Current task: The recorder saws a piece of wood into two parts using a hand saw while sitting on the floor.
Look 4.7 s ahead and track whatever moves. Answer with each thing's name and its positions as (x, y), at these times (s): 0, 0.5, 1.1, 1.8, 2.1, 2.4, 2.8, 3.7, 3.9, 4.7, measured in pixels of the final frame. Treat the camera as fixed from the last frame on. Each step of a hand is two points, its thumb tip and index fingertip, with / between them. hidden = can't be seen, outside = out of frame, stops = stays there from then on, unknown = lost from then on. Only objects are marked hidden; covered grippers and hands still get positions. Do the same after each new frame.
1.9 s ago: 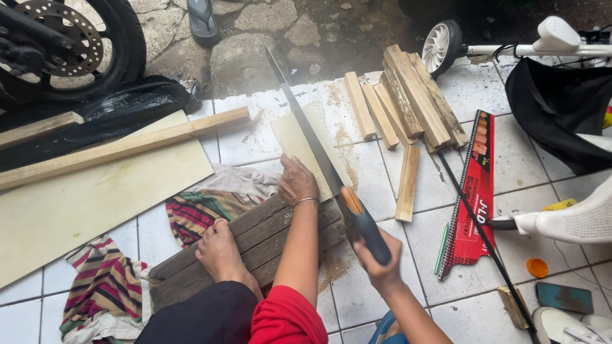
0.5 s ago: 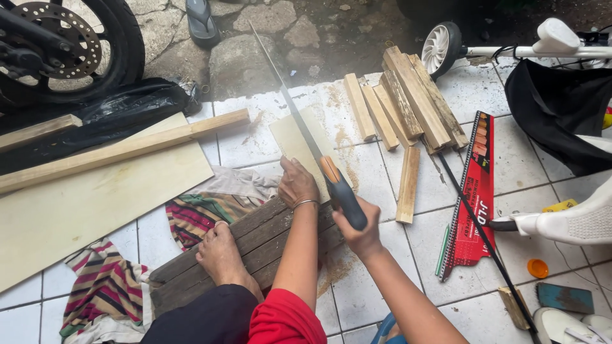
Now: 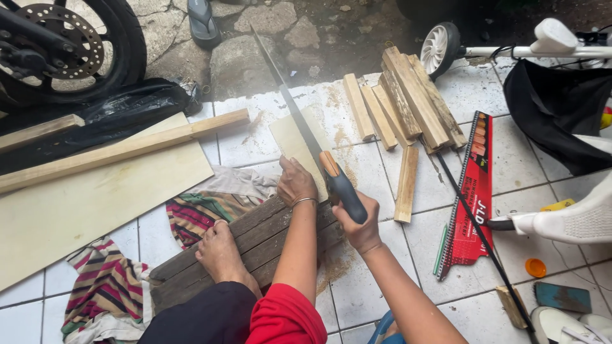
hand saw with orange and black handle: (314, 146) (314, 148) (332, 183) (310, 145) (323, 165) (332, 182) (329, 178) (331, 182) (316, 164) (356, 155)
right hand: (335, 210)/(340, 213) (336, 212)/(342, 213) (359, 252)/(361, 255) (336, 208)/(340, 209) (346, 222)/(348, 224) (360, 245)/(357, 241) (357, 244)/(359, 247) (362, 250)/(364, 252) (337, 227)/(341, 229) (380, 222)/(383, 225)

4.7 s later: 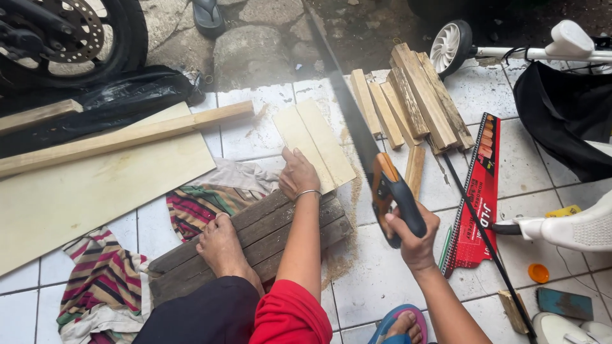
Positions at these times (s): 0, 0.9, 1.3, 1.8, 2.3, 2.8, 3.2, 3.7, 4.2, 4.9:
hand saw with orange and black handle: (367, 148) (364, 169) (378, 187) stops
small plywood piece: (314, 145) (316, 169) (332, 141) (327, 172) (335, 105) (322, 89) (320, 104) (308, 102) (344, 170) (357, 199)
narrow plywood strip: hidden hidden hidden hidden hidden hidden hidden (343, 59) (398, 151) (434, 163)
left hand: (296, 149)/(286, 151) (297, 169)/(287, 165) (311, 165)/(289, 149) (308, 188)/(281, 180) (324, 119)/(317, 125) (299, 91)/(312, 104) (295, 108)/(304, 127) (336, 100)/(312, 108) (351, 172)/(344, 160) (346, 193)/(361, 196)
right hand: (389, 217)/(392, 220) (366, 232)/(372, 215) (373, 181)/(375, 172) (372, 197)/(375, 190) (388, 143)/(388, 133) (363, 93)/(348, 118) (354, 117)/(346, 121) (375, 123)/(380, 95) (405, 192)/(393, 166) (427, 226)/(440, 197)

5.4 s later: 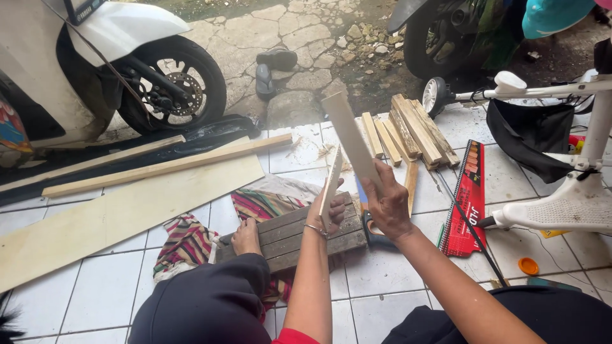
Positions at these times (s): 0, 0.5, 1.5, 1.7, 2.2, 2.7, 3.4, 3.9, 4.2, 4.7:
narrow plywood strip: (353, 143) (354, 145) (347, 152) (342, 163) (339, 174) (331, 172) (345, 172) (337, 163) (346, 153) (337, 162)
left hand: (328, 178)/(342, 181) (305, 183)/(337, 188) (317, 189)/(335, 187) (321, 190)/(337, 190) (316, 183)/(334, 177) (330, 185)/(331, 175) (331, 185)/(321, 177) (328, 183)/(320, 171) (325, 183)/(318, 170) (321, 185)/(313, 170)
right hand: (361, 181)/(362, 162) (363, 178)/(362, 166) (358, 179)/(358, 167) (357, 185)/(357, 174) (347, 192)/(346, 183) (335, 209)/(341, 186) (359, 189)/(350, 179) (352, 188)/(352, 184) (357, 186)/(359, 178) (352, 191)/(353, 181)

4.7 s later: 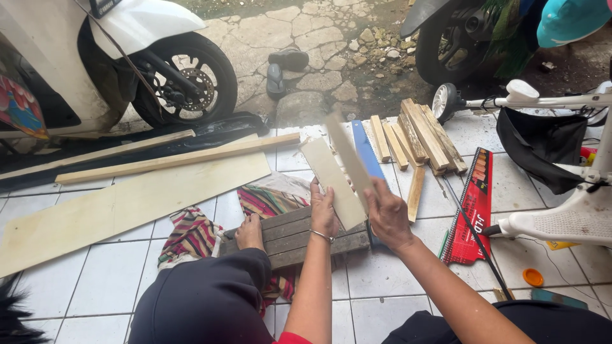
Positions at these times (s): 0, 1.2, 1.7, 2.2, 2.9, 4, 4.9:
small plywood piece: (333, 183) (346, 194) (348, 195) (350, 196) (354, 197) (352, 201) (350, 191)
narrow plywood strip: (350, 162) (353, 193) (356, 193) (356, 195) (360, 197) (359, 201) (358, 190)
left hand: (332, 185)/(324, 170) (356, 187)/(344, 177) (340, 182)/(337, 171) (344, 184)/(346, 170) (349, 185)/(350, 172) (349, 189)/(349, 177) (352, 193)/(343, 182)
right hand: (363, 192)/(365, 182) (361, 201)/(359, 193) (362, 199)/(362, 196) (361, 196)/(359, 197) (364, 196)/(363, 199) (366, 190)/(367, 191) (362, 206)/(367, 195)

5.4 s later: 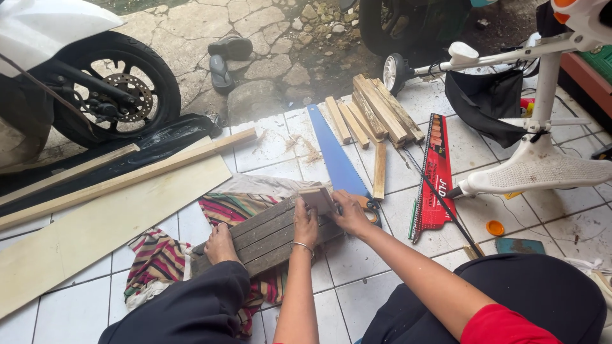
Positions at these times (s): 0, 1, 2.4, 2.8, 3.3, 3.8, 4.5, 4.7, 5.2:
small plywood piece: (313, 201) (392, 167) (395, 187) stops
narrow plywood strip: (321, 199) (401, 169) (406, 182) stops
short wooden block: (380, 170) (380, 170) (299, 175) (302, 175) (301, 180) (297, 199) (298, 199) (297, 198) (287, 211)
short wooden block: (338, 120) (338, 120) (338, 120) (319, 138) (307, 172) (309, 197) (311, 198) (310, 196) (298, 211)
short wooden block: (354, 124) (354, 124) (342, 119) (329, 140) (314, 171) (308, 187) (307, 186) (306, 184) (301, 203)
left hand: (315, 206)/(307, 197) (358, 195)/(341, 176) (309, 182)/(301, 183) (310, 180)/(298, 177) (311, 187)/(298, 176) (318, 213)/(301, 192) (322, 212)/(303, 187) (321, 212)/(305, 185) (285, 196)/(290, 190)
right hand: (328, 211)/(331, 198) (375, 186)/(389, 176) (337, 144)/(351, 128) (337, 156)/(346, 144) (321, 204)/(324, 175) (313, 220)/(311, 186) (305, 218)/(306, 182) (303, 219)/(307, 181) (300, 227)/(304, 191)

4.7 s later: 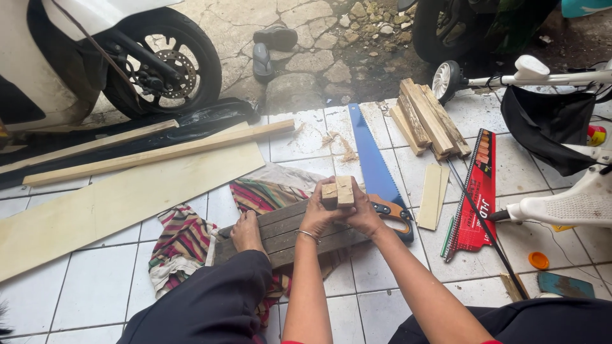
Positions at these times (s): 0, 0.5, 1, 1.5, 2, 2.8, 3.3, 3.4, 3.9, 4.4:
short wooden block: (329, 194) (317, 206) (306, 196) (309, 156) (296, 158) (292, 157) stops
short wooden block: (344, 194) (330, 207) (314, 185) (311, 145) (305, 148) (299, 149) stops
short wooden block: (344, 182) (337, 200) (317, 186) (314, 139) (311, 140) (307, 140) stops
left hand: (353, 211)/(339, 182) (319, 191)/(321, 184) (299, 180)/(306, 180) (303, 208)/(289, 201) (299, 204)/(287, 200) (307, 175)/(292, 161) (309, 184)/(288, 164) (307, 182)/(287, 167) (303, 185)/(296, 167) (302, 181)/(301, 163)
right hand: (332, 216)/(341, 178) (330, 223)/(336, 187) (315, 209)/(320, 190) (308, 165)/(325, 146) (308, 165)/(324, 153) (305, 174)/(313, 155) (312, 179)/(311, 158) (312, 177)/(313, 156) (316, 176)/(309, 167) (306, 179)/(303, 157)

